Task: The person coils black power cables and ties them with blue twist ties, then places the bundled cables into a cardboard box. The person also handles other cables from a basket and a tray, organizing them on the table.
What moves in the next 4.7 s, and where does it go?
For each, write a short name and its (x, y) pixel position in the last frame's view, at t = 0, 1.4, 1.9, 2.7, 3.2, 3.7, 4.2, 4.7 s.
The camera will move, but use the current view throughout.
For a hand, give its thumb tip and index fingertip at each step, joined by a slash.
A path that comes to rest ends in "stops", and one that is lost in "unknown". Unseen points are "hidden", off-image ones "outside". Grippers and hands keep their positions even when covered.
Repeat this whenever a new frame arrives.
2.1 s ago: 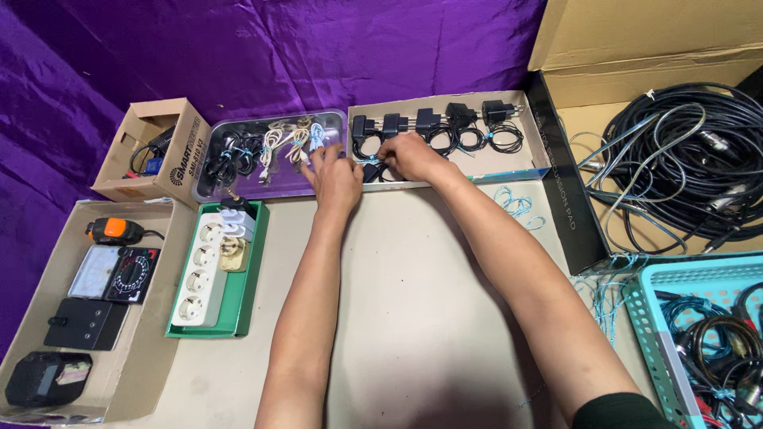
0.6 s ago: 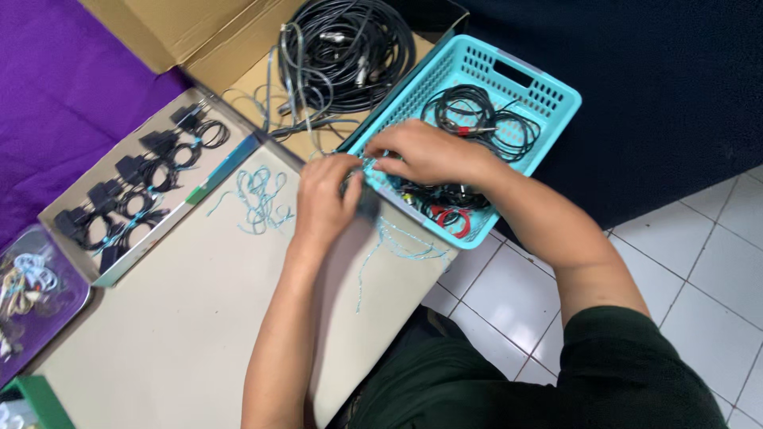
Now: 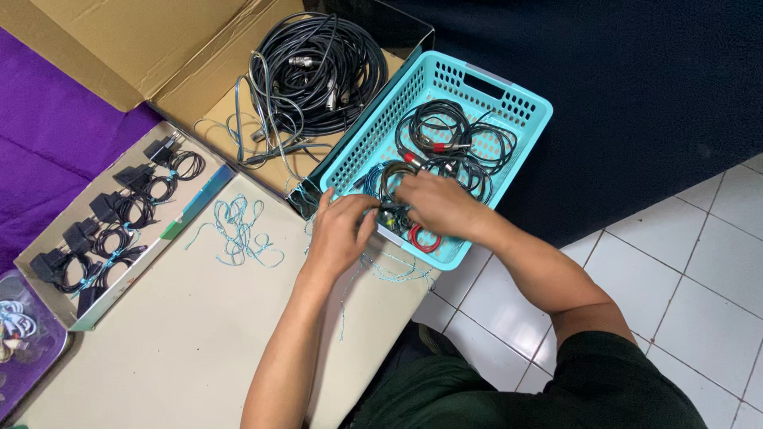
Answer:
gray-blue audio cable: (269, 117) (269, 117) (269, 117) (269, 117) (269, 117) (269, 117) (248, 125) (253, 125)
black cable bundle with red plugs: (451, 143) (440, 152) (435, 156) (434, 154) (428, 157) (409, 161) (379, 154) (379, 154)
brown-black coiled cable: (398, 191) (390, 183) (386, 185) (383, 183) (383, 184) (383, 186) (366, 189) (366, 189)
left hand: (375, 213)/(376, 204) (414, 215)/(398, 195) (410, 229)/(393, 189) (398, 202)/(392, 185) (403, 205)/(388, 197) (372, 198)/(373, 189) (296, 196)/(296, 190) (296, 198)/(296, 193)
right hand: (412, 214)/(401, 197) (439, 174)/(430, 146) (432, 184)/(422, 154) (431, 164)/(422, 150) (432, 174)/(424, 143) (418, 179)/(421, 150) (293, 156)/(271, 144) (281, 157)/(270, 148)

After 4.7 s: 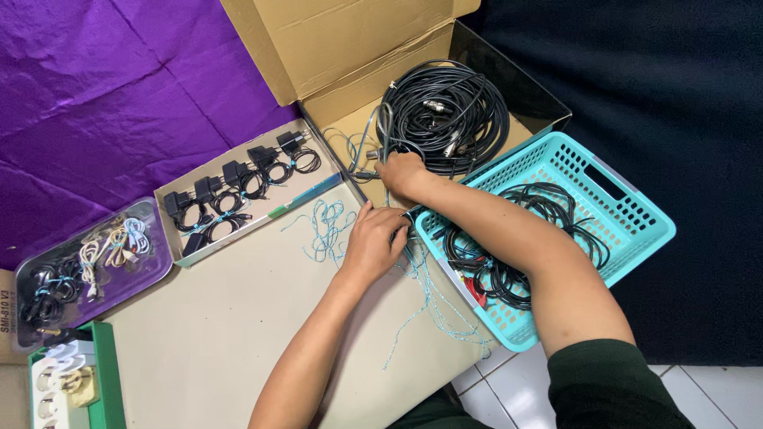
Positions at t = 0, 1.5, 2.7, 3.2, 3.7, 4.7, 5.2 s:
gray-blue audio cable: (379, 145) (378, 154) (414, 100) (414, 113) (371, 145) (297, 149) (257, 270)
left hand: (404, 231)/(405, 226) (372, 190)/(372, 186) (412, 185)/(405, 173) (388, 163)/(394, 158) (390, 162)/(377, 143) (277, 156)/(275, 147) (236, 276)/(236, 266)
right hand: (392, 182)/(384, 169) (386, 181)/(387, 166) (426, 94)/(431, 79) (423, 114)/(424, 99) (384, 179)/(378, 148) (421, 110)/(418, 105) (419, 139)/(422, 123)

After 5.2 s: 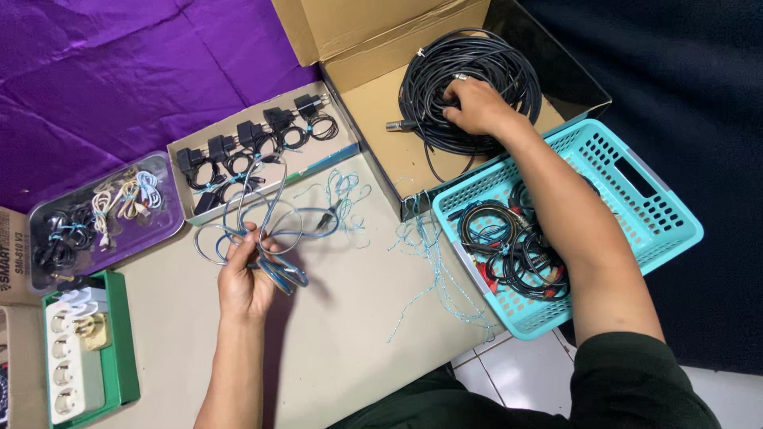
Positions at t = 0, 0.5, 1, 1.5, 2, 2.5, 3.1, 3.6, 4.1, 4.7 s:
gray-blue audio cable: (272, 232) (289, 232) (350, 175) (412, 110) (374, 111) (398, 126) stops
large black cable coil: (469, 92) (464, 93) (471, 86) (478, 83) (473, 85) (481, 81) (477, 61) (476, 66) (481, 79) (481, 79)
left hand: (250, 237)/(251, 227) (272, 240)/(274, 232) (334, 167)/(338, 160) (413, 96)/(408, 102) (363, 85)/(359, 90) (394, 100)/(393, 101) (386, 102)/(386, 103) stops
right hand: (446, 113)/(450, 95) (440, 119)/(447, 88) (440, 120)/(447, 87) (444, 122)/(450, 93) (486, 51)/(479, 50) (438, 119)/(451, 90) (471, 82)/(477, 61) (478, 59)/(483, 49) (449, 125)/(465, 85) (457, 118)/(468, 84)

